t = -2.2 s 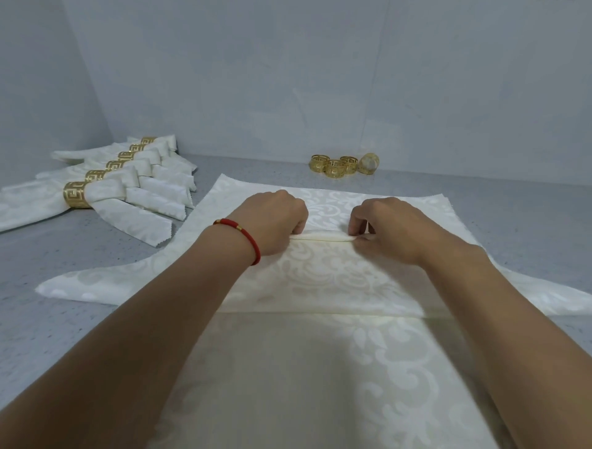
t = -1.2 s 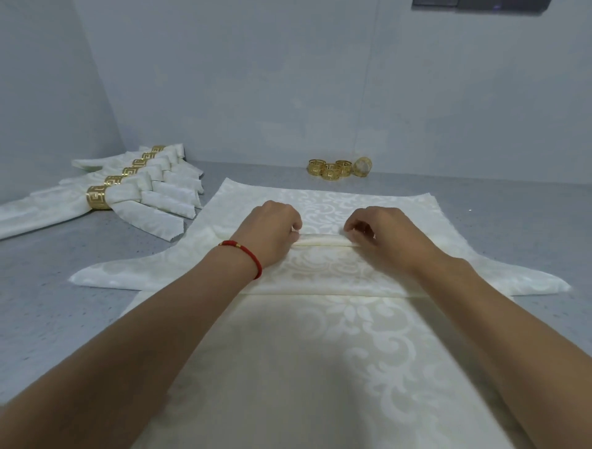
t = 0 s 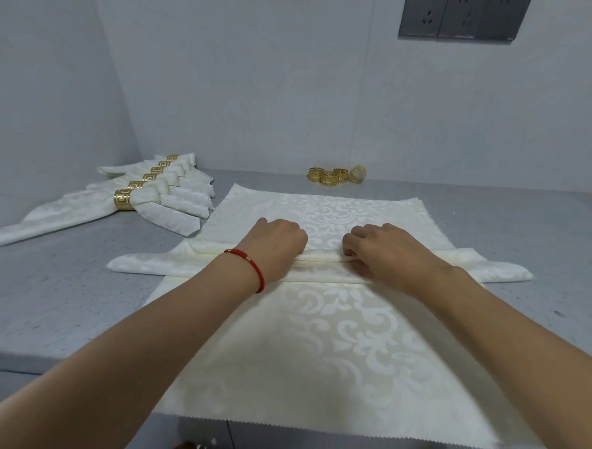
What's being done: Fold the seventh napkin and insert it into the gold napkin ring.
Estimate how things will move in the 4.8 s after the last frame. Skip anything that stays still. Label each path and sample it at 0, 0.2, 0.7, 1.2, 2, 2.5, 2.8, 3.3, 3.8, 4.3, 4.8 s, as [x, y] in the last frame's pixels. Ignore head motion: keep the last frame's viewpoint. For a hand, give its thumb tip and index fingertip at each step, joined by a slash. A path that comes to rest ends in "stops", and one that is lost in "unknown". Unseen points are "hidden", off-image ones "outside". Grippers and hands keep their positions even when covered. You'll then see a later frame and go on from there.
white damask napkin: [322, 264] [322, 264] [324, 271] [325, 278] [310, 276] [312, 278] [302, 277] [320, 278] [340, 278] [344, 281] [338, 284]
left hand: [283, 242]/[295, 246] [291, 245]/[299, 244] [276, 265]/[296, 265] [284, 286]/[302, 271] [293, 260]/[286, 255] [293, 267]/[281, 270] unknown
right hand: [358, 256]/[354, 257] [354, 249]/[347, 249] [373, 274]/[362, 270] [364, 284]/[361, 287] [305, 266]/[315, 240] [307, 269]/[315, 240] [305, 270]/[316, 242] [321, 262]/[317, 251] [367, 270]/[390, 273] [361, 267]/[368, 266] [355, 279]/[362, 275]

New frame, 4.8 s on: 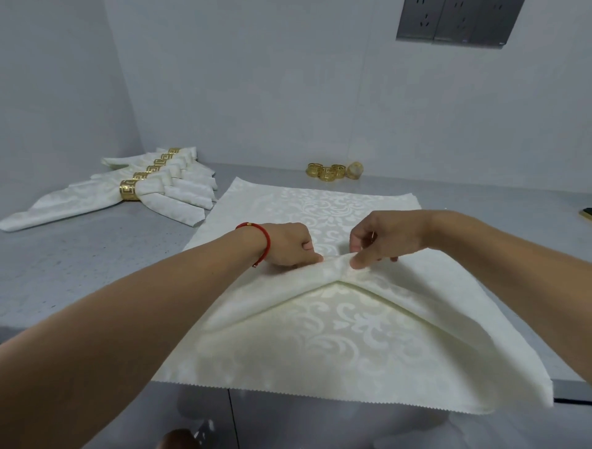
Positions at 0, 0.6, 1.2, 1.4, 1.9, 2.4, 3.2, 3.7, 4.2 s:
white damask napkin: [337, 270] [333, 270] [342, 269] [344, 267] [343, 259] [338, 247] [288, 196] [281, 187] [290, 183]
gold napkin ring: [327, 173] [327, 173] [327, 173] [327, 173] [327, 173] [327, 173] [323, 172] [371, 167] [362, 192]
left hand: [324, 255]/[299, 263] [326, 248]/[309, 257] [337, 265]/[334, 254] [347, 270]/[335, 258] [337, 263]/[334, 248] [328, 247]/[328, 235] [273, 196]/[276, 192] [264, 193]/[265, 192] [270, 194]/[273, 188]
right hand: [353, 265]/[360, 262] [350, 267]/[354, 265] [354, 276]/[343, 260] [355, 268]/[349, 265] [342, 256]/[342, 252] [341, 245]/[341, 243] [327, 171]/[326, 170] [372, 166]/[372, 175] [358, 193]/[356, 187]

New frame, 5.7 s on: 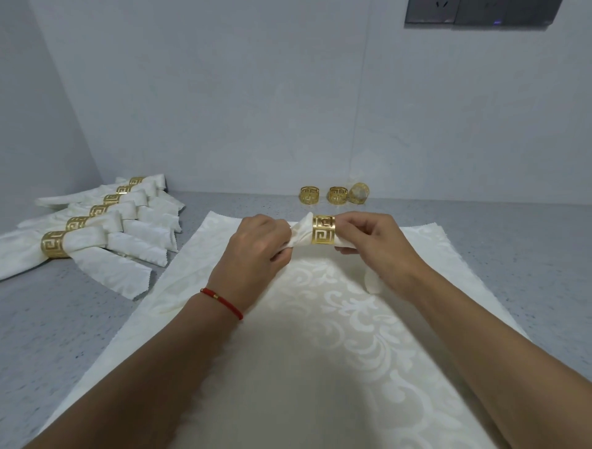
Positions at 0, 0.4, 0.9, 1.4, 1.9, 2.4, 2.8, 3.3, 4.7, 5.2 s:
white damask napkin: [303, 232] [312, 237] [311, 237] [299, 248] [310, 243] [313, 231] [301, 275] [296, 278] [75, 274] [19, 280]
gold napkin ring: [323, 230] [331, 238] [330, 240] [311, 245] [294, 245] [314, 228] [299, 274] [295, 275] [53, 274] outside
left hand: [276, 241]/[274, 247] [288, 239]/[287, 247] [286, 239]/[286, 248] [330, 264]/[320, 214] [315, 259]/[302, 229] [301, 231]/[296, 225] [288, 275]/[273, 278] [270, 266]/[268, 269] [58, 252]/[68, 265] [2, 256]/outside
right hand: [338, 224]/[326, 228] [329, 236]/[328, 240] [331, 245]/[329, 249] [316, 243]/[322, 257] [325, 231]/[329, 251] [332, 210]/[331, 225] [309, 251]/[341, 264] [316, 265]/[331, 267] [116, 248]/[144, 266] [65, 254]/[87, 255]

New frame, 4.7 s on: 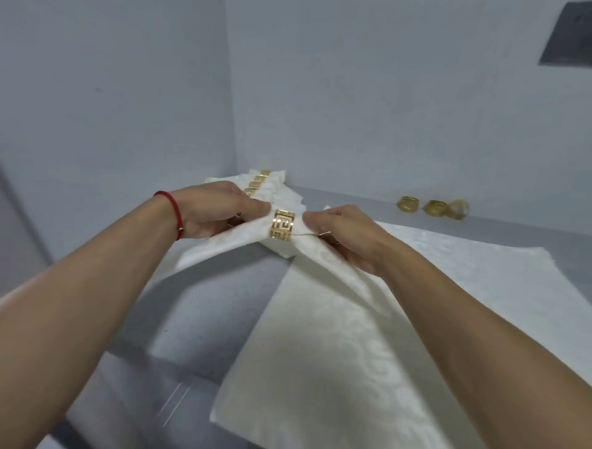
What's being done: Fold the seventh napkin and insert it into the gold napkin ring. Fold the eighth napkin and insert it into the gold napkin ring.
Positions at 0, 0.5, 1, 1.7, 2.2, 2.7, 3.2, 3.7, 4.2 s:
white damask napkin: [285, 229] [223, 232] [222, 228] [219, 224] stops
gold napkin ring: [282, 225] [218, 230] [218, 225] stops
white damask napkin: [407, 310] [407, 310] [407, 310] [412, 312] [429, 302] [414, 306] [426, 317] [432, 328] [420, 322]
left hand: [270, 214]/[270, 224] [204, 213]/[185, 222] [202, 205]/[197, 200] [364, 288]/[357, 289] [365, 261]/[381, 260] [578, 435]/[535, 383] [496, 359]/[495, 385] outside/[470, 448] [432, 267]/[406, 265]
right hand: [302, 217]/[305, 234] [237, 219]/[248, 222] [255, 210]/[262, 208] [539, 293]/[528, 295] [575, 304]/[572, 302] outside outside/[538, 402] [567, 411]/outside [489, 311]/[485, 293]

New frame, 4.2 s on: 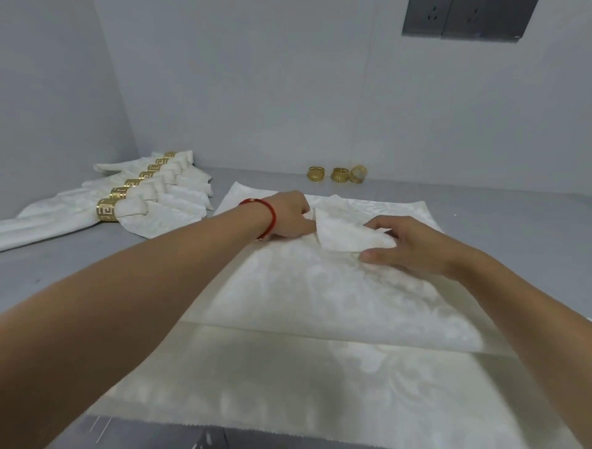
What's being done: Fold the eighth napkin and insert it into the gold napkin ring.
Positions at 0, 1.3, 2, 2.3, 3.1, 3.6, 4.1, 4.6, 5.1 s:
left hand: [318, 223]/[300, 226] [318, 217]/[324, 212] [314, 193]/[318, 197] [322, 188]/[324, 200] [323, 198]/[326, 199] [324, 200]/[330, 206] [316, 203]/[328, 202] [317, 202]/[329, 201] [310, 208]/[325, 210]
right hand: [358, 252]/[359, 239] [348, 205]/[348, 211] [346, 203]/[347, 203] [349, 205]/[347, 203] [349, 209]/[344, 206] [350, 204]/[344, 203] [352, 211]/[348, 208] [358, 213]/[354, 210] [361, 213]/[355, 212]

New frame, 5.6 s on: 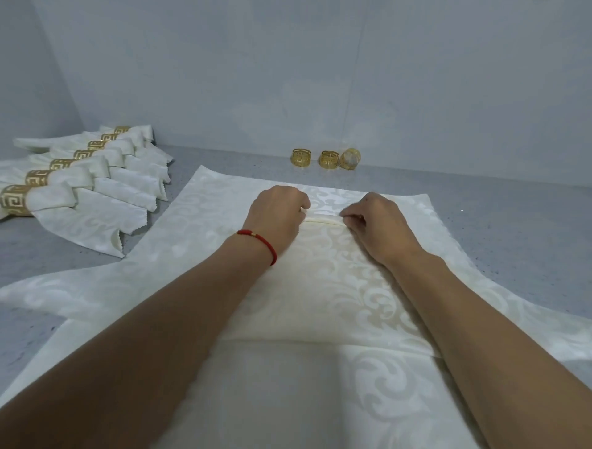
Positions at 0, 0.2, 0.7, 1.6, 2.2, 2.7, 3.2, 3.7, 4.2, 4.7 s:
white damask napkin: [318, 276] [318, 276] [320, 279] [321, 274] [322, 267] [321, 266] [323, 259] [323, 261] [322, 261] [327, 270]
left hand: [296, 205]/[307, 204] [287, 213]/[293, 224] [289, 214]/[301, 223] [293, 223]/[295, 222] [290, 223]/[299, 221] [287, 232]/[299, 238] [285, 230]/[298, 234] [295, 235]/[295, 236] [297, 247]/[304, 239] [291, 262]/[303, 255]
right hand: [352, 216]/[349, 219] [350, 215]/[348, 217] [357, 223]/[347, 222] [358, 232]/[353, 232] [355, 237]/[350, 235] [348, 246]/[360, 248] [356, 244]/[356, 240] [353, 250]/[357, 248] [348, 254]/[353, 250] [352, 270]/[361, 261]

